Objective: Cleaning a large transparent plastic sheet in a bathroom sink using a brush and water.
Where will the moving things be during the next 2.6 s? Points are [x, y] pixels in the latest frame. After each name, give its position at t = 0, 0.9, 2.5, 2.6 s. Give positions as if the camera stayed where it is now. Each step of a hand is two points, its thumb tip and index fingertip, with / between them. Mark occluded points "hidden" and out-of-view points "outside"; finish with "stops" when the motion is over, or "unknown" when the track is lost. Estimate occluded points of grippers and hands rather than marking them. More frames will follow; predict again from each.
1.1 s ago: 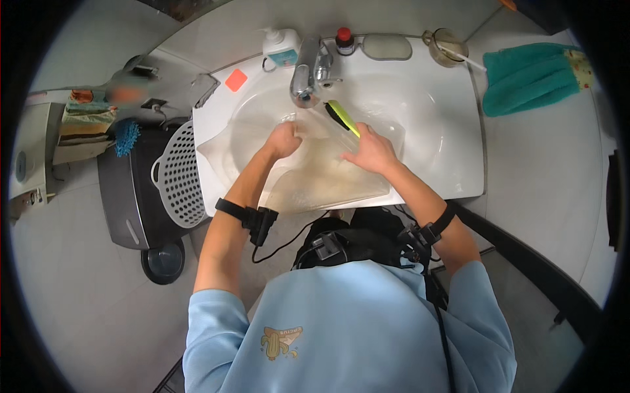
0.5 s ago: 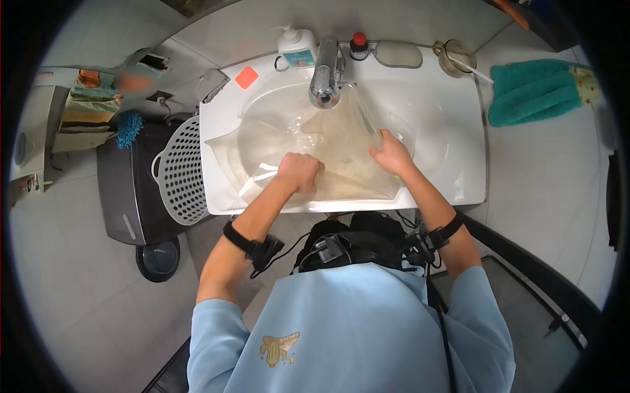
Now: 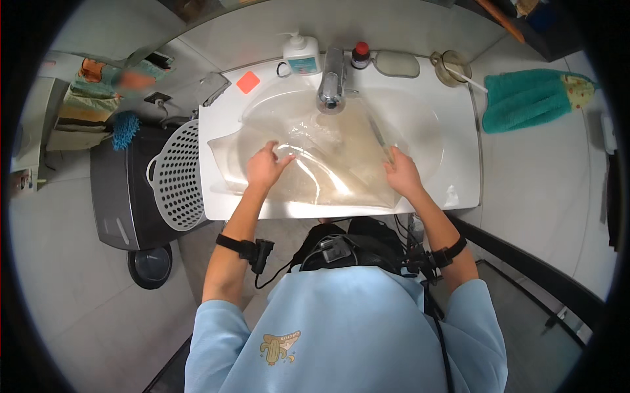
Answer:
large transparent plastic sheet: [313, 155] [417, 145] [387, 133] [387, 133]
lime green scrub brush with black bristles: [383, 140] [514, 196] [488, 156] [488, 156]
left hand: [300, 163]/[280, 142] [343, 168]/[336, 125] [321, 130]/[326, 130] [321, 132]/[327, 131]
right hand: [386, 166]/[390, 150] [494, 187]/[502, 181] [468, 152]/[472, 150] [467, 152]/[472, 150]

